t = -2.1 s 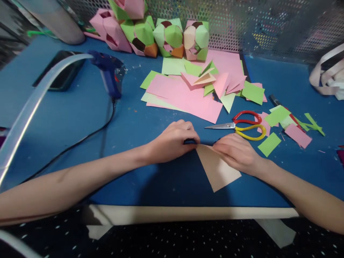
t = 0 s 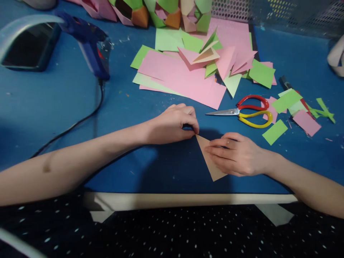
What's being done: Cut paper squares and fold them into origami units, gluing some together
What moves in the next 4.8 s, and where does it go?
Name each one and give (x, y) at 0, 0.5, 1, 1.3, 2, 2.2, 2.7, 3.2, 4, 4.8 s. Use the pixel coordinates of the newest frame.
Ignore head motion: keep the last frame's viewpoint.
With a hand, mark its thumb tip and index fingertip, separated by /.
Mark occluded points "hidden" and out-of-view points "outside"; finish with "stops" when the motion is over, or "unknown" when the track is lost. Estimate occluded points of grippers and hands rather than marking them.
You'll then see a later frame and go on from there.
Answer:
peach paper sheet: (211, 160) (215, 158) (212, 155) (214, 156) (213, 157) (215, 157) (217, 157) (220, 161) (226, 160) (223, 158)
red and yellow scissors: (240, 112) (240, 112) (240, 112) (240, 112) (240, 112) (240, 112) (240, 112) (240, 112) (244, 114) (225, 136)
left hand: (194, 130)/(196, 135) (208, 157)/(209, 158) (198, 155)/(202, 146) (201, 156)/(205, 150) (205, 163)/(206, 160) (204, 164)/(204, 163) (208, 164)/(216, 157) (215, 159)/(209, 141) (212, 149)/(215, 150) (211, 151)/(222, 142)
right hand: (218, 164)/(211, 159) (220, 167)/(217, 163) (220, 169)/(210, 158) (220, 168)/(215, 162) (219, 161)/(209, 150) (230, 162)/(220, 151) (234, 165)/(224, 149) (243, 157)/(240, 158) (256, 123)/(253, 105) (238, 144)/(227, 124)

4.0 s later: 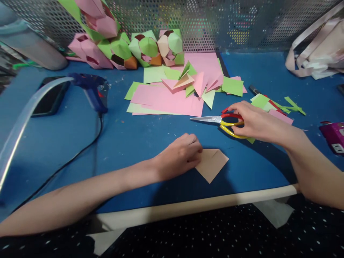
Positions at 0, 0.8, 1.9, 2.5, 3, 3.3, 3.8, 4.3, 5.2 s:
peach paper sheet: (211, 163) (208, 162) (198, 88) (201, 92) (202, 93) (202, 93) (207, 104) (207, 109) (203, 116)
red and yellow scissors: (222, 120) (208, 143) (230, 114) (232, 118) (233, 119) (232, 119) (232, 120) (231, 121) (235, 112)
left hand: (197, 156)/(200, 156) (197, 158)/(206, 148) (199, 92)/(198, 87) (202, 96)/(200, 91) (205, 96)/(201, 93) (204, 96)/(200, 93) (210, 104)/(207, 101) (213, 108)/(210, 104) (210, 112)/(208, 112)
right hand: (232, 126)/(227, 112) (219, 147)/(208, 131) (225, 124)/(224, 118) (227, 131)/(224, 117) (228, 131)/(226, 120) (227, 130)/(227, 120) (226, 132)/(225, 121) (225, 134)/(226, 120) (234, 120)/(235, 108)

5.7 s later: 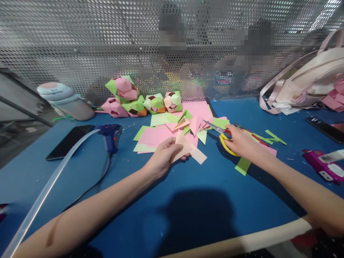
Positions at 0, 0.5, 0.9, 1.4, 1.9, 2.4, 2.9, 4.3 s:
peach paper sheet: (182, 145) (177, 142) (183, 121) (184, 125) (184, 125) (184, 125) (182, 124) (191, 146)
red and yellow scissors: (223, 133) (226, 132) (230, 137) (236, 132) (233, 136) (233, 139) stops
small peach paper strip: (198, 156) (198, 156) (198, 156) (213, 157) (228, 144) stops
left hand: (184, 146)/(184, 144) (178, 143)/(179, 140) (177, 120)/(176, 112) (212, 175)/(210, 159) (229, 154)/(230, 147) (191, 155)/(193, 152) (192, 143)/(191, 144) (190, 146)/(189, 144)
right hand: (225, 139)/(223, 129) (229, 138)/(227, 128) (233, 141)/(232, 134) (237, 139)/(239, 129) (237, 141)/(238, 131) (235, 142)/(238, 141) (211, 125)/(210, 126) (198, 145)/(198, 132)

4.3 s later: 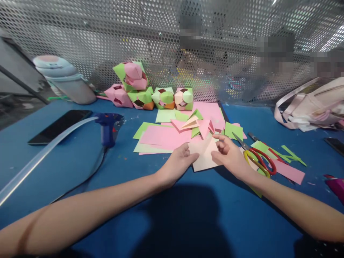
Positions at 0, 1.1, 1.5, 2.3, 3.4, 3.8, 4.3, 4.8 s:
peach paper sheet: (204, 153) (208, 169) (206, 170) (201, 173) stops
left hand: (203, 153)/(201, 149) (193, 160)/(193, 164) (194, 160)/(196, 163) (193, 157)/(195, 161) (193, 158)/(195, 161) (192, 158)/(195, 160) (192, 159)/(196, 160) (192, 156)/(195, 159)
right hand: (211, 152)/(212, 137) (213, 162)/(212, 164) (216, 170)/(210, 171) (213, 178)/(205, 176) (215, 181)/(207, 179) (215, 181)/(209, 181) stops

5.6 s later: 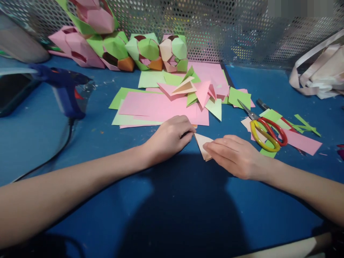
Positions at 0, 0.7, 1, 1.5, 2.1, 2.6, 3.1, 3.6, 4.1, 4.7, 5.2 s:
peach paper sheet: (204, 146) (206, 146) (206, 146) (206, 146) (207, 146) (209, 145) (208, 145) (209, 146) (209, 145) (211, 148) (217, 148)
left hand: (193, 131)/(196, 136) (192, 132)/(197, 135) (193, 132)/(197, 136) (193, 132)/(197, 135) (191, 130)/(196, 132) (212, 178)/(211, 156) (210, 174)/(211, 154) (207, 166)/(207, 150) (206, 163)/(206, 150) (207, 163)/(203, 149) (211, 160)/(202, 149)
right hand: (217, 158)/(207, 154) (217, 157)/(213, 157) (216, 158)/(212, 158) (217, 160)/(210, 159) (218, 162)/(214, 162) (219, 164)/(216, 162) (220, 165)/(214, 161) (219, 165)/(215, 161) (221, 163)/(220, 165) (222, 164)/(220, 149) (245, 151)/(251, 154)

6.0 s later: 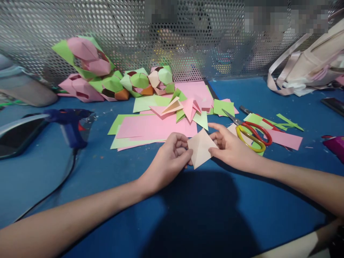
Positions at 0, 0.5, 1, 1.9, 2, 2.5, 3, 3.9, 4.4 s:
peach paper sheet: (201, 148) (200, 150) (199, 157) (198, 160) (198, 160) (198, 160) (199, 159) (197, 146) (194, 149)
left hand: (193, 151)/(189, 145) (188, 150)/(191, 142) (184, 149)/(190, 151) (180, 150)/(185, 153) (180, 150)/(189, 149) (181, 152)/(192, 152) (178, 153)/(183, 152) (194, 145)/(193, 144) (192, 149)/(195, 141)
right hand: (211, 149)/(207, 126) (211, 150)/(203, 131) (212, 151)/(197, 148) (210, 155)/(200, 158) (209, 155)/(199, 157) (208, 154)/(202, 158) (214, 151)/(212, 152) (205, 144)/(205, 130) (204, 144)/(203, 133)

